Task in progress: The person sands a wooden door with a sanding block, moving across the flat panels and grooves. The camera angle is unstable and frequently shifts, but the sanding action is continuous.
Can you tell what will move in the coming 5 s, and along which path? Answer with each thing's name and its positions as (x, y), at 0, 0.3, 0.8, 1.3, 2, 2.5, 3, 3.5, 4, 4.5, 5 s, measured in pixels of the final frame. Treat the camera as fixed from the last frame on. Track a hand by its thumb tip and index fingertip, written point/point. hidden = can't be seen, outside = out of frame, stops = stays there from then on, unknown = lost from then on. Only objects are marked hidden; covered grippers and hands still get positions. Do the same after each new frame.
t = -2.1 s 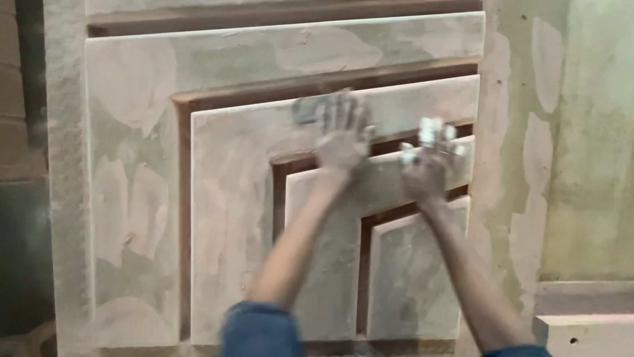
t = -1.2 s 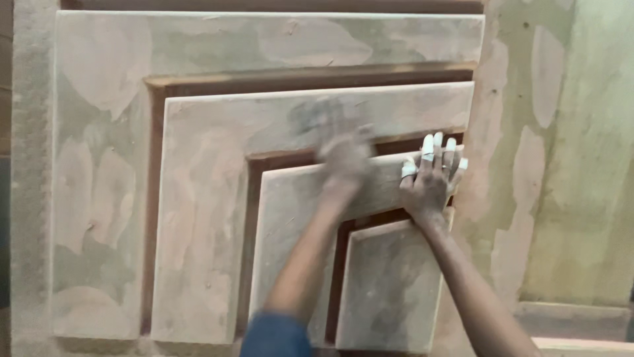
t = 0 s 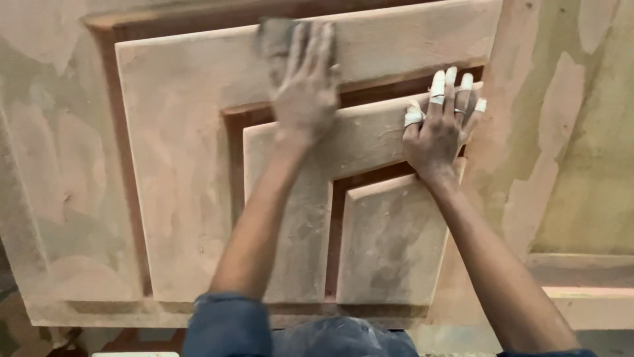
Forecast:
dark grey sanding block: (280, 38) (312, 23) (222, 29) outside outside outside outside outside outside outside outside
left hand: (323, 75)/(315, 37) (352, 66)/(347, 26) (292, 58)/(278, 14) (351, 12)/outside outside outside outside outside outside (485, 13)/outside (463, 19)/outside
right hand: (406, 107)/(434, 76) (407, 101)/(437, 69) (403, 89)/(431, 58) (398, 70)/(430, 36) (526, 11)/outside outside outside outside outside outside outside

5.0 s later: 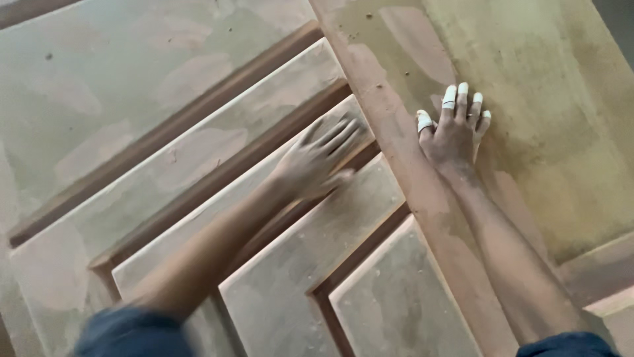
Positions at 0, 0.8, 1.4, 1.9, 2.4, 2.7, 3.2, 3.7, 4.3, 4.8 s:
dark grey sanding block: (352, 126) (343, 139) (347, 135) (341, 102) (329, 140) (346, 112) (318, 140) (345, 117) (367, 105) (362, 103)
left hand: (351, 176)/(357, 130) (351, 183)/(354, 139) (359, 178)/(359, 130) (350, 152)/(346, 115) (337, 176)/(338, 137) (350, 157)/(349, 122) (330, 176)/(328, 136) (350, 159)/(348, 121) (378, 149)/(362, 112) (378, 149)/(366, 114)
right hand: (417, 115)/(449, 87) (417, 113)/(451, 83) (418, 111)/(451, 82) (417, 116)/(449, 87) (419, 116)/(451, 89) (418, 120)/(449, 93) (419, 122)/(452, 95) (419, 123)/(451, 96) (424, 123)/(454, 97) (427, 128)/(457, 100)

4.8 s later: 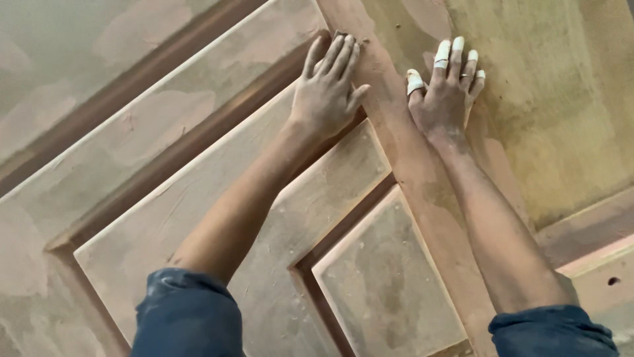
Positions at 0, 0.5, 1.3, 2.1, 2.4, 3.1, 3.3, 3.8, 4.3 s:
dark grey sanding block: (343, 40) (336, 51) (297, 89) (307, 88) (271, 113) (157, 219) (142, 238) (132, 254) (124, 305)
left hand: (359, 99)/(346, 55) (352, 112)/(338, 66) (317, 112)/(291, 78) (334, 133)/(307, 84) (310, 149)/(279, 103) (201, 237)/(162, 203) (184, 257)/(139, 230) (159, 267)/(116, 254) (143, 317)/(109, 303)
right hand: (413, 75)/(450, 41) (413, 77)/(449, 44) (418, 86)/(453, 57) (424, 81)/(458, 51) (424, 79)/(459, 51) (406, 75)/(436, 43) (385, 79)/(415, 49) (259, 217)/(269, 181) (260, 209)/(271, 174)

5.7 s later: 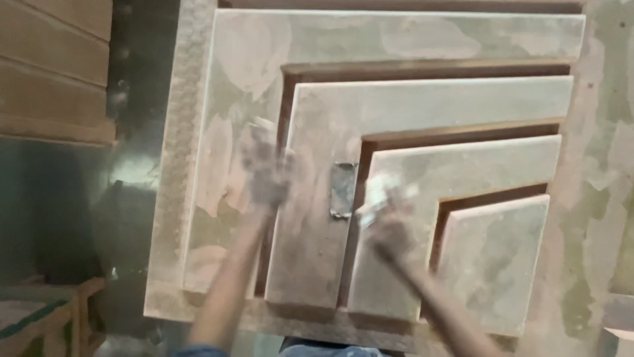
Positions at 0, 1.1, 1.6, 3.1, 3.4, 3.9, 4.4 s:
dark grey sanding block: (343, 189) (316, 149) (263, 153) stops
left hand: (296, 157)/(277, 128) (253, 104)/(220, 77) (251, 101)/(217, 71) (252, 119)/(232, 88) (284, 274)/(303, 251) outside (291, 309)/(301, 313)
right hand: (381, 196)/(403, 171) (291, 171)/(318, 144) (344, 173)/(324, 148) (314, 253)/(315, 211) (325, 275)/(345, 234) (289, 350)/(386, 354) (302, 341)/(367, 306)

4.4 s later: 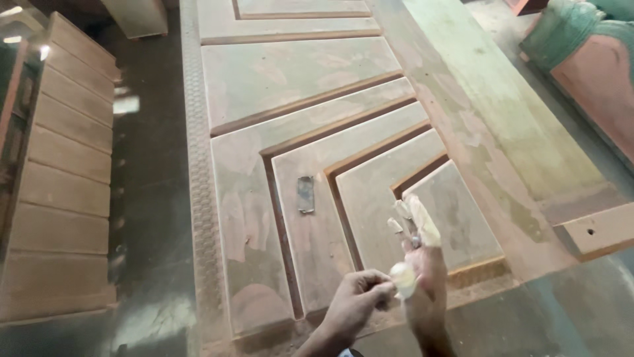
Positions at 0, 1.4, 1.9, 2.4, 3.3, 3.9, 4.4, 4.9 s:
dark grey sanding block: (306, 194) (306, 188) (297, 177) (303, 172) (305, 172) (315, 203) (318, 196) (312, 200)
left hand: (378, 284)/(386, 285) (256, 197)/(234, 192) (261, 197)/(235, 191) stops
right hand: (394, 260)/(414, 227) (292, 197)/(298, 178) (288, 191)/(292, 174) (290, 183)/(296, 166) (289, 187)/(298, 169) (298, 218)/(308, 197) (301, 212)/(308, 192) (297, 218)/(305, 197)

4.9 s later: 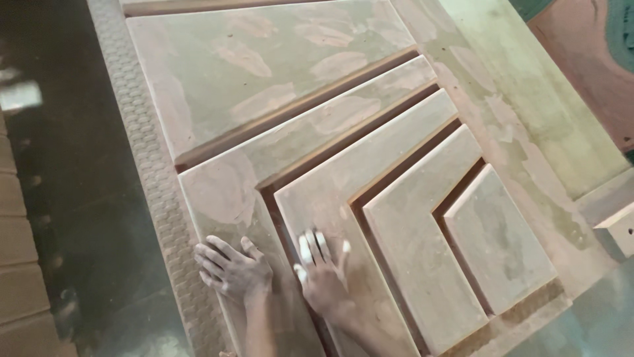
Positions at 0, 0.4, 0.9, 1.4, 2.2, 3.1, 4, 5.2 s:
dark grey sanding block: (314, 243) (304, 217) (309, 232) (306, 236) (343, 286) (353, 316) (310, 248) (365, 245)
left hand: (249, 241)/(210, 240) (254, 245)/(216, 243) (256, 243)/(217, 239) (256, 243)/(218, 239) (253, 249)/(213, 249) (254, 258)/(217, 256) (352, 265)/(319, 254) (398, 258)/(364, 234)
right hand: (296, 266)/(302, 236) (286, 240)/(297, 212) (290, 255)/(297, 223) (289, 252)/(291, 224) (326, 305)/(328, 268) (340, 349)/(338, 312) (432, 257)/(440, 230) (430, 245)/(440, 218)

